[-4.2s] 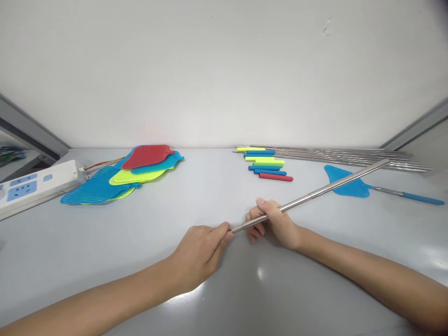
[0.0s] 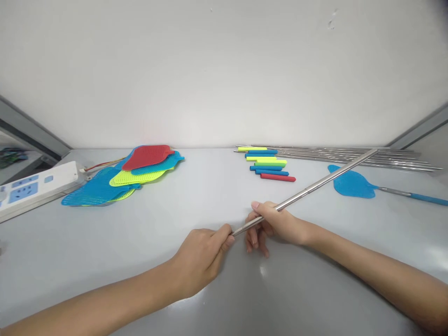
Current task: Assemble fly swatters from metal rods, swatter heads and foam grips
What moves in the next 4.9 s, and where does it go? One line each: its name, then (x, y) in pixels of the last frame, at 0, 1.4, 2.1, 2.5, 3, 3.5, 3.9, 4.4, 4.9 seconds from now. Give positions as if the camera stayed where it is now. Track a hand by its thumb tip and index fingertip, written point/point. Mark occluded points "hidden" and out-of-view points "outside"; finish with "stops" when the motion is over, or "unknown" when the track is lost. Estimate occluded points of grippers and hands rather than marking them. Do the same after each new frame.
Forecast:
telescopic metal rod: (305, 192) (302, 198) (301, 197) (321, 202) (329, 209) (324, 205) (306, 199) (293, 203) (290, 203)
left hand: (232, 238)/(227, 251) (235, 238)/(233, 252) (234, 238)/(236, 251) (233, 242)/(232, 255) (233, 244)/(235, 257) (237, 245)/(240, 260) (240, 242)/(246, 257) (238, 233)/(241, 245) (236, 234)/(240, 240)
right hand: (250, 204)/(257, 244) (247, 208)/(251, 246) (247, 208)/(250, 245) (247, 215)/(250, 257) (246, 219)/(247, 264) (243, 222)/(247, 266) (246, 217)/(248, 252) (246, 210)/(245, 239) (248, 207)/(247, 235)

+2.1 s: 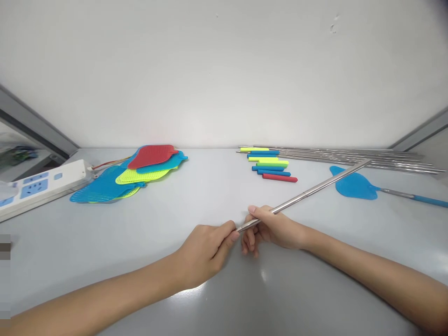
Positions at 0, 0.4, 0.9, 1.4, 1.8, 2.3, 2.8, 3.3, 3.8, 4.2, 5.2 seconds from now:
telescopic metal rod: (303, 196) (323, 201) (331, 208) (325, 204) (308, 198) (294, 202) (292, 202) (304, 202) (321, 210) (334, 223) (325, 207)
left hand: (236, 236)/(238, 249) (235, 239)/(234, 253) (235, 241)/(237, 254) (239, 243)/(242, 257) (242, 240)/(248, 254) (240, 230)/(243, 242) (238, 231)/(242, 238) (234, 226)/(237, 242) (232, 236)/(231, 248) (232, 249)/(235, 263) (244, 235)/(254, 260)
right hand: (250, 207)/(252, 243) (249, 213)/(251, 254) (248, 217)/(249, 262) (245, 220)/(249, 263) (248, 215)/(250, 249) (248, 208)/(247, 237) (250, 206)/(249, 232) (248, 207)/(247, 233) (251, 213)/(256, 250) (249, 231)/(261, 264) (244, 224)/(257, 256)

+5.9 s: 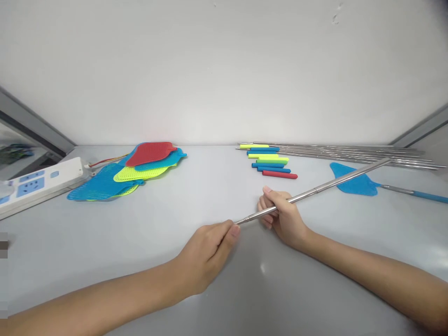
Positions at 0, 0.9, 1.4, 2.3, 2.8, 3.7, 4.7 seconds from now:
telescopic metal rod: (312, 191) (314, 191) (308, 192) (294, 189) (275, 194) (280, 192) (288, 194)
left hand: (237, 230)/(223, 250) (238, 241)/(227, 257) (239, 241)/(235, 257) (240, 229)/(238, 242) (237, 225)/(234, 241) (239, 226)/(236, 241) (244, 230)/(244, 242)
right hand: (266, 188)/(280, 213) (250, 206)/(270, 229) (250, 207)/(266, 235) (260, 190)/(261, 216) (274, 170)/(276, 182) (300, 160)/(311, 163) (323, 152)/(338, 154)

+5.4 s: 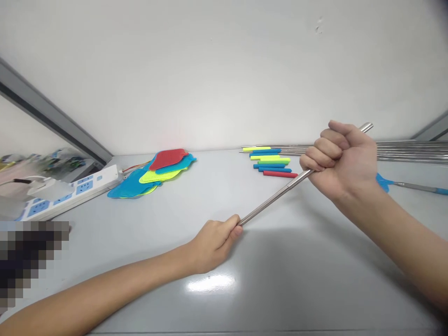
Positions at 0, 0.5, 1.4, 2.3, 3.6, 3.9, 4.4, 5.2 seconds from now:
telescopic metal rod: (300, 178) (297, 180) (296, 183) (273, 173) (272, 175) (274, 176) (275, 177) (270, 175)
left hand: (241, 229)/(232, 240) (239, 230)/(230, 240) (239, 230)/(228, 242) (229, 209)/(219, 228) unknown
right hand: (332, 126)/(347, 151) (333, 123)/(345, 154) (332, 124)/(342, 158) (290, 147)/(285, 154) (272, 184)/(268, 180) (276, 185)/(268, 185) (275, 187)/(267, 183) (271, 184)/(264, 173)

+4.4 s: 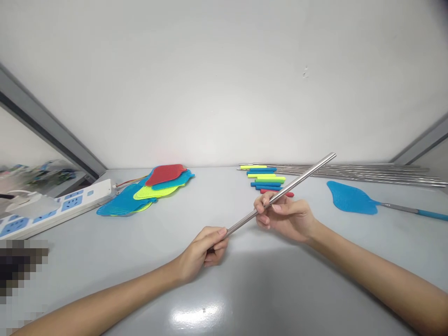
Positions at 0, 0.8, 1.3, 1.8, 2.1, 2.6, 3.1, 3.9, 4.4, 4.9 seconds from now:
telescopic metal rod: (274, 199) (270, 196) (268, 196) (259, 193) (264, 191) (291, 199) (280, 211) (276, 218) (273, 218) (270, 221)
left hand: (226, 230)/(214, 248) (225, 228)/(214, 247) (226, 227)/(214, 247) (225, 225)/(214, 246) (225, 225)/(215, 246) (232, 233)/(220, 253) (238, 247)/(224, 267) (238, 251)/(223, 272) (235, 245)/(220, 269) (237, 244)/(222, 270)
right hand: (275, 209)/(267, 205) (270, 205)/(263, 194) (268, 205)/(262, 193) (287, 174)/(276, 164) (312, 151)/(298, 143) (356, 127)/(367, 145) (327, 145)/(338, 165) (318, 156)/(329, 173) (316, 158)/(325, 176) (310, 162)/(319, 180)

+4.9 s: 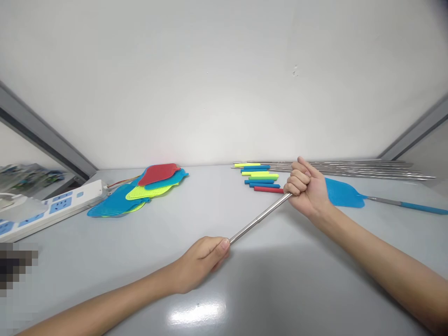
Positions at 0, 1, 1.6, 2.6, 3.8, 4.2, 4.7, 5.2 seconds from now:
telescopic metal rod: (262, 217) (261, 217) (256, 217) (254, 222) (255, 221) (255, 220) (257, 216) (253, 216)
left hand: (230, 240)/(216, 266) (229, 238)/(217, 264) (230, 237)/(222, 258) (236, 255)/(215, 260) (237, 251)/(217, 257) (237, 250)/(221, 261) (232, 236)/(228, 257) (223, 229)/(218, 251)
right hand: (299, 159)/(309, 176) (297, 161)/(306, 179) (281, 175)/(290, 185) (279, 175)/(287, 184) (279, 177)/(288, 183) (279, 176)/(288, 183) (281, 175)/(290, 184) (284, 176)/(292, 184)

